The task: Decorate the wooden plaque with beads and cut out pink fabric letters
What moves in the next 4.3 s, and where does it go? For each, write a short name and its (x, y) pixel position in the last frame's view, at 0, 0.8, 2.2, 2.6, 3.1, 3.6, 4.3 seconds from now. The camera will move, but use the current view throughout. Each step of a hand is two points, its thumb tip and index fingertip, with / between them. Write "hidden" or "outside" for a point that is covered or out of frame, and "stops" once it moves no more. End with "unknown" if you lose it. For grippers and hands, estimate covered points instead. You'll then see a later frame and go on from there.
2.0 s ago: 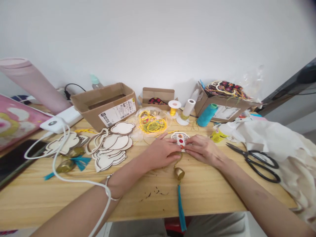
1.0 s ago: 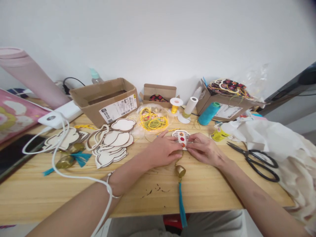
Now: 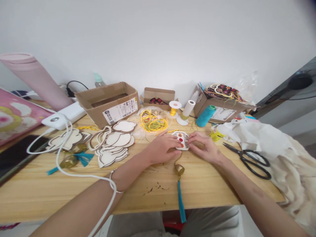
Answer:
right hand: (190, 144)/(187, 144) (185, 136)/(187, 137) (183, 143)/(182, 144) stops

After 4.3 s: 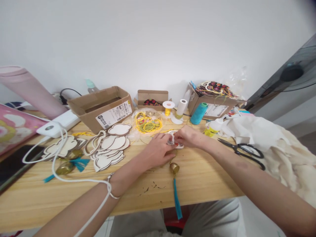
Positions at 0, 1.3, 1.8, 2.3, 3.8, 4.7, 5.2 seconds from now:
right hand: (178, 140)/(178, 143) (177, 141)/(177, 143) (177, 141)/(177, 144) (175, 144)/(177, 146) (183, 131)/(182, 132) (176, 142)/(176, 144) (187, 129)/(188, 135)

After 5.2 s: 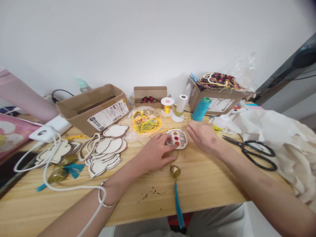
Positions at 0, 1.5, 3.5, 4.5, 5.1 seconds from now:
left hand: (175, 157)/(178, 148) (175, 151)/(174, 141) (160, 133)/(163, 130) (164, 137)/(167, 130) (162, 137)/(166, 138)
right hand: (188, 128)/(190, 134) (186, 145)/(177, 143) (222, 165)/(209, 151) (177, 150)/(173, 135) (199, 142)/(195, 135)

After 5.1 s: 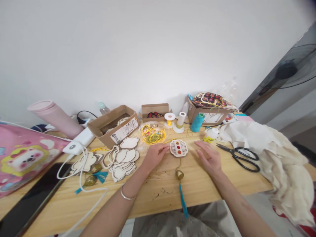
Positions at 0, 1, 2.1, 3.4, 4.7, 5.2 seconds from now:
wooden lattice plaque with red decorations: (179, 148) (178, 148) (173, 151) (176, 152) stops
left hand: (168, 148)/(172, 148) (171, 149)/(170, 140) (163, 140)/(173, 139) (166, 147)/(165, 148) (153, 137)/(153, 134) (151, 138)/(154, 139)
right hand: (197, 150)/(194, 145) (186, 151)/(184, 142) (173, 165)/(177, 140) (188, 140)/(189, 145) (185, 139)/(183, 140) (158, 135)/(155, 137)

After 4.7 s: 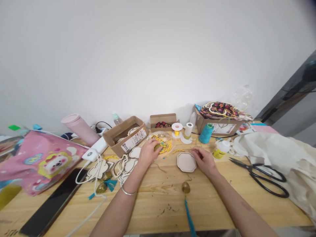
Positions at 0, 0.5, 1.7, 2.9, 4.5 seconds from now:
large cream-white cloth: (287, 162) (287, 162) (287, 162) (287, 162) (301, 162)
bundle of yellow beaded cords: (162, 144) (160, 145) (161, 146) (159, 145) (173, 143)
left hand: (160, 147)/(160, 143) (158, 148)/(162, 149) (155, 148)/(159, 147) (154, 142)/(155, 137) (167, 147)/(167, 146)
right hand: (193, 151)/(191, 151) (165, 146)/(163, 147) (169, 140)/(165, 138) (166, 141)/(164, 140) (297, 146)/(289, 138)

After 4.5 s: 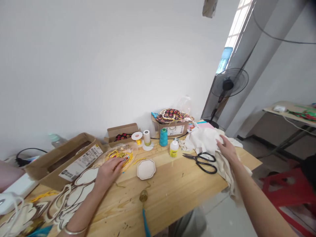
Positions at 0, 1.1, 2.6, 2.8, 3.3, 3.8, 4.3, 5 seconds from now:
white fabric scrap with pink letters: hidden hidden hidden (189, 108) (198, 104) (181, 145) (141, 233) (114, 213)
large cream-white cloth: (216, 147) (210, 148) (216, 152) stops
left hand: (123, 162)/(125, 161) (122, 165)/(124, 162) (111, 160)/(111, 157) (113, 160)/(114, 156) (120, 156)/(122, 152) (161, 178)/(154, 150) (135, 233)/(142, 235) (88, 213)/(95, 196)
right hand: (215, 137)/(212, 132) (199, 138)/(198, 140) unknown

